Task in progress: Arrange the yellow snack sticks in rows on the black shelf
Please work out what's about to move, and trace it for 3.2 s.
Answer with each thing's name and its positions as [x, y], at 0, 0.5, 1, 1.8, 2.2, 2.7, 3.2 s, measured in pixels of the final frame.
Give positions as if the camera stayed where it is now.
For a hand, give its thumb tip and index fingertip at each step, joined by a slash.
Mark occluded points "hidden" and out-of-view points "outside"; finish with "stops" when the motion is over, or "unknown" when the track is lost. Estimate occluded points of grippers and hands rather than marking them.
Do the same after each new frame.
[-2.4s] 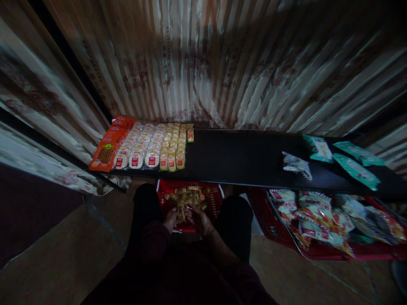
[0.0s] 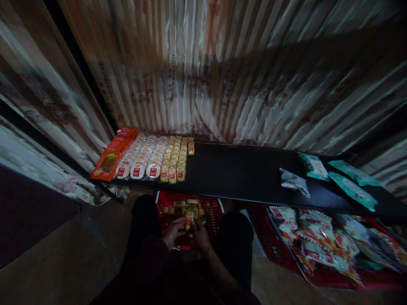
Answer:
yellow snack stick pack: [189, 221] [192, 216] [195, 212] [198, 204] [199, 199] [199, 188] [199, 177]
left hand: [184, 225]/[187, 220] [189, 218]/[190, 215] [192, 216]/[192, 213] [193, 210]/[195, 207] [194, 205]/[197, 200] [194, 195]/[197, 189] [195, 186]/[196, 179]
right hand: [190, 221]/[188, 219] [193, 219]/[192, 213] [196, 217]/[195, 212] [199, 211]/[198, 204] [199, 206]/[200, 200] [200, 195]/[202, 189] [200, 184]/[200, 179]

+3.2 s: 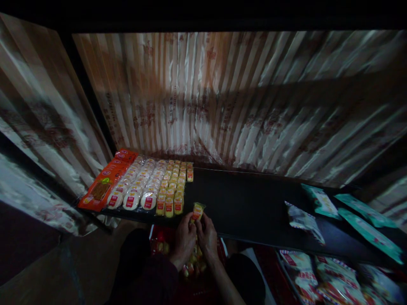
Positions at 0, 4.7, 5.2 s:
yellow snack stick pack: [198, 212] [190, 181] [190, 181]
right hand: [199, 220]/[199, 213] [192, 187]/[193, 181] [194, 186]/[194, 181]

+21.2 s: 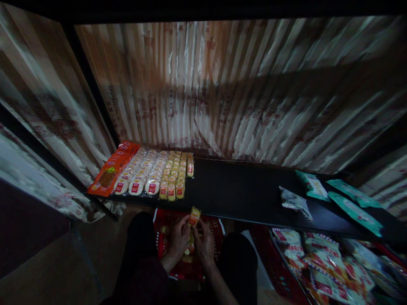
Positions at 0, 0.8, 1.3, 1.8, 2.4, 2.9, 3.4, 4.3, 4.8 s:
yellow snack stick pack: [195, 217] [194, 197] [195, 191] [195, 186] [194, 182] [193, 178] [193, 175] stops
left hand: [190, 225]/[192, 217] [189, 208]/[191, 198] [191, 203]/[192, 193] [195, 198]/[195, 191] [199, 194]/[196, 186] [200, 189]/[200, 184] [203, 185]/[202, 178] [200, 185]/[199, 178] [196, 185]/[193, 178]
right hand: [194, 226]/[195, 220] [196, 205]/[195, 201] [197, 198]/[197, 194] [197, 193]/[196, 189] [197, 188]/[195, 185] [196, 186]/[195, 181] [195, 184]/[194, 178] [195, 181]/[194, 176] [195, 179]/[194, 173]

